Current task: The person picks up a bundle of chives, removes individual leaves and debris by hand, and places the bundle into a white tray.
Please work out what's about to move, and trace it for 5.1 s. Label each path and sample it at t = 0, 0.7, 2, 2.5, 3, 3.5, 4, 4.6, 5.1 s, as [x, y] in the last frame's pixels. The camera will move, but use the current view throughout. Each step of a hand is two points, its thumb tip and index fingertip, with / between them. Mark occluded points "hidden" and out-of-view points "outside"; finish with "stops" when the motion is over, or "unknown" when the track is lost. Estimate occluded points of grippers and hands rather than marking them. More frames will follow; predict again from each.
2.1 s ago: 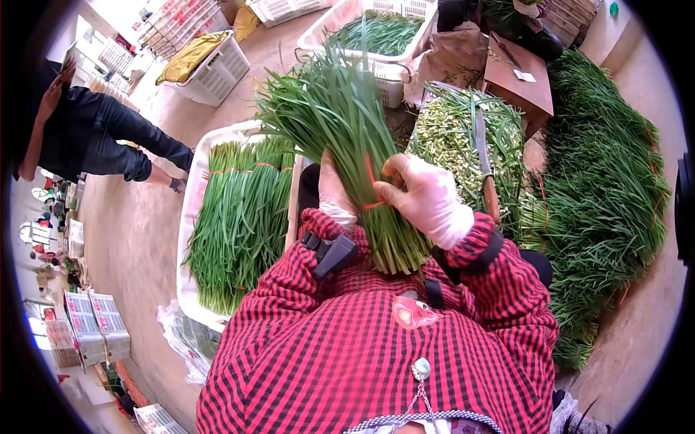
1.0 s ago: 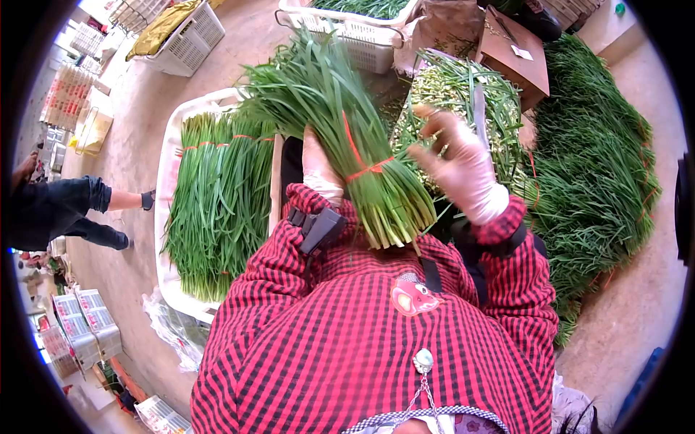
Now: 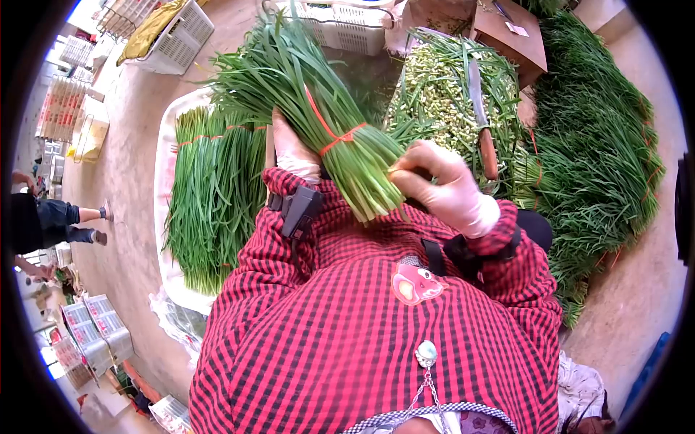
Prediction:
chive bundle tied with red band: [317, 114] [277, 115] [274, 104] [374, 63] [386, 97] [385, 92] [378, 93] [380, 95] [389, 83]
left hand: [280, 101]/[304, 88] [242, 107]/[258, 93] [231, 101]/[249, 85] [360, 77]/[351, 60] [345, 85]/[359, 82] [362, 81]/[360, 76] [351, 87]/[356, 83] [352, 83]/[361, 79] [365, 55]/[377, 55]
right hand: [395, 182]/[397, 172] [484, 196]/[481, 187] [490, 182]/[491, 179] [376, 64]/[388, 41] [471, 95]/[466, 90] [408, 102]/[408, 93] [384, 112]/[402, 100] [393, 116]/[398, 111] [415, 162]/[436, 123]

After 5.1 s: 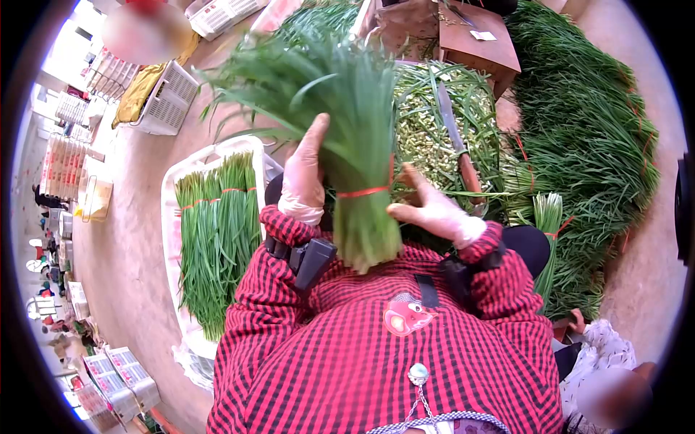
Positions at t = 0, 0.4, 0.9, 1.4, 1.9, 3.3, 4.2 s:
chive bundle tied with red band: [350, 141] [408, 159] [391, 106] [368, 158] [377, 139] [349, 147] [356, 137]
left hand: [321, 120]/[334, 115] [348, 169]/[357, 182] [377, 112]/[377, 104] [323, 128]/[341, 129] [381, 151]/[357, 115] [314, 127]/[318, 129] [317, 140]/[322, 129]
right hand: [388, 210]/[407, 163] [414, 194]/[396, 187] [413, 101]/[409, 94] [429, 138]/[423, 140] [389, 138]/[387, 118] [425, 147]/[430, 128] [492, 93]/[502, 72]

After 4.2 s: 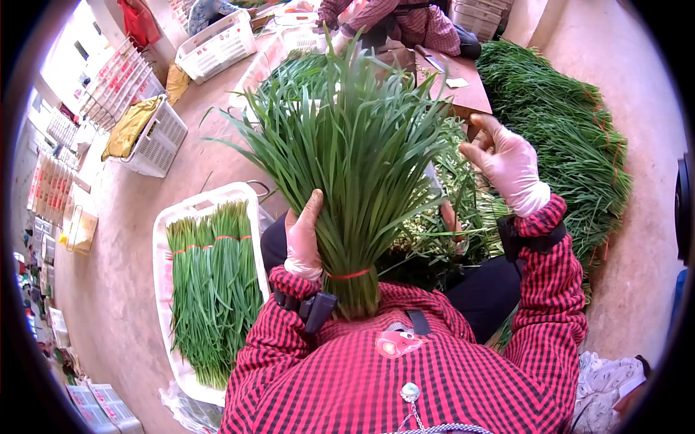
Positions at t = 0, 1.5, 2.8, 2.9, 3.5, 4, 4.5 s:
chive bundle tied with red band: [350, 190] [366, 182] [362, 180] [364, 180] [366, 179] [373, 172] [357, 183]
left hand: [316, 194]/[319, 183] [327, 193]/[332, 182] [322, 199]/[331, 180] [322, 199]/[331, 181] [321, 198]/[333, 184] [338, 195]/[342, 178] [320, 185]/[335, 175]
right hand: [465, 145]/[473, 125] [483, 33]/[484, 22] [420, 135]/[430, 135] [447, 112]/[452, 118] [476, 111]/[475, 106] [473, 87]/[469, 37] [508, 59]/[509, 61]

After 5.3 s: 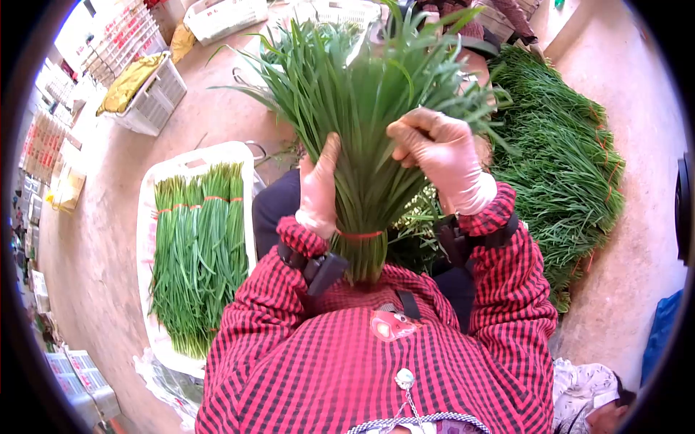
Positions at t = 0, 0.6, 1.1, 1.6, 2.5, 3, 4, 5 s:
chive bundle tied with red band: [364, 152] [363, 159] [372, 164] [374, 164] [357, 168] [400, 167] [277, 189] [263, 202]
left hand: [337, 137]/[346, 131] [340, 145]/[351, 138] [346, 147]/[361, 140] [345, 150]/[358, 142] [318, 144]/[339, 139] [355, 133]/[337, 119] [198, 186]/[207, 167] [198, 198]/[211, 182]
right hand: [395, 129]/[392, 132] [381, 166]/[379, 141] [399, 132]/[394, 109] [389, 124]/[387, 116] [447, 201]/[445, 203] [418, 203]/[394, 202] [428, 188]/[429, 178] [334, 198]/[335, 202]

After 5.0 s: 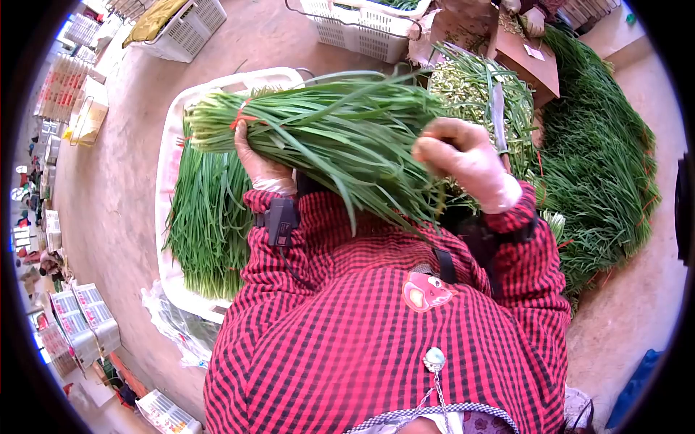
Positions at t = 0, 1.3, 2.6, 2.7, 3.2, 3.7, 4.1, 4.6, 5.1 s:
chive bundle tied with red band: [315, 136] [312, 131] [318, 126] [319, 127] [304, 115] [285, 73] [306, 125] [304, 133] [311, 125]
left hand: [237, 124]/[254, 107] [208, 150]/[216, 122] [217, 133]/[235, 102] [218, 132]/[239, 101] [215, 117]/[238, 88] [242, 125]/[267, 86] [243, 113]/[263, 99] [250, 119]/[269, 105] [275, 106]/[294, 100]
right hand: [419, 147]/[416, 151] [483, 140]/[477, 125] [380, 183]/[389, 178] [378, 187]/[386, 182] [400, 169]/[428, 67] [407, 76]/[391, 50] [475, 119]/[472, 108] [419, 144]/[415, 144] [409, 117]/[415, 100]

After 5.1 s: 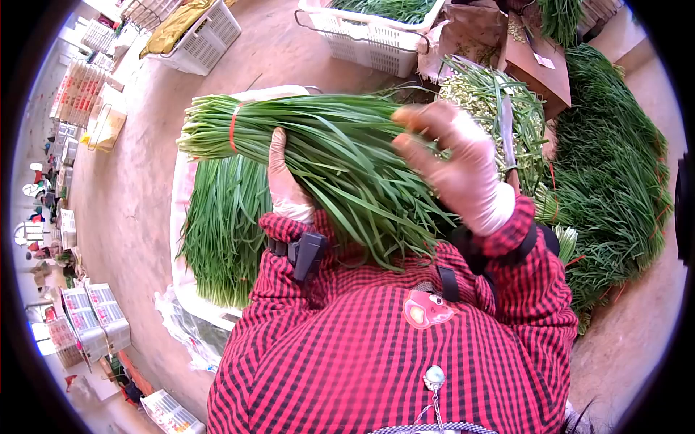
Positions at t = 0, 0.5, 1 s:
chive bundle tied with red band: [313, 146] [327, 143] [289, 149]
left hand: [278, 129]/[297, 122] [282, 126]/[306, 116] [223, 160]/[241, 141]
right hand: [399, 141]/[404, 124] [376, 176]/[378, 168] [488, 171]/[472, 182]

